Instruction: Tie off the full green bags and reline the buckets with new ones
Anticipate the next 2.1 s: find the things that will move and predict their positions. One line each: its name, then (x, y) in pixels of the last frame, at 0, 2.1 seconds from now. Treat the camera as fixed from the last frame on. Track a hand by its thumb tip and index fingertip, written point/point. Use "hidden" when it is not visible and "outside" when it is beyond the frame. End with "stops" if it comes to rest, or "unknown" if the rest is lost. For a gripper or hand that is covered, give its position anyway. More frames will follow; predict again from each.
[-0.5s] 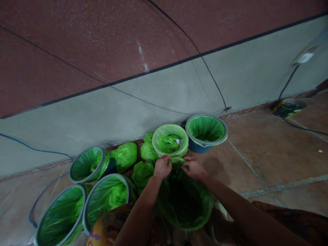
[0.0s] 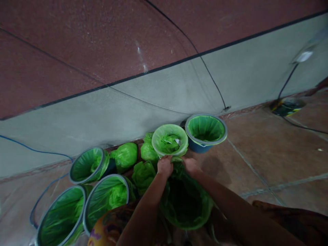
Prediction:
left hand: (172, 164)/(171, 157) (161, 168)/(159, 158)
right hand: (182, 162)/(181, 163) (202, 171)/(201, 170)

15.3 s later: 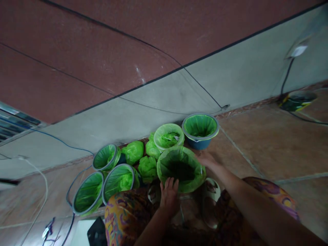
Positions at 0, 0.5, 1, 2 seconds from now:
left hand: (180, 197)/(179, 181) (185, 193)/(188, 194) (178, 197)/(177, 186) (162, 159)/(162, 159)
right hand: (193, 154)/(195, 159) (195, 155)/(196, 158) (191, 166)/(192, 157) (181, 152)/(181, 152)

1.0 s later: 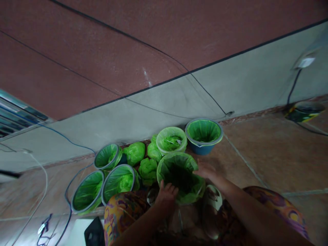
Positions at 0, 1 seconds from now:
left hand: (179, 202)/(178, 191) (163, 162)/(163, 162)
right hand: (193, 171)/(195, 162) (183, 156)/(183, 156)

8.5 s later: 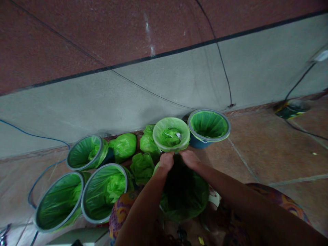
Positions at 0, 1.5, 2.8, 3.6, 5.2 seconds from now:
left hand: (171, 157)/(174, 157) (163, 152)/(164, 154) (174, 167)/(169, 154) (164, 161)/(160, 155) (171, 156)/(172, 155)
right hand: (181, 154)/(178, 155) (189, 155)/(189, 152) (183, 160)/(180, 154) (190, 158)/(191, 155) (177, 153)/(175, 152)

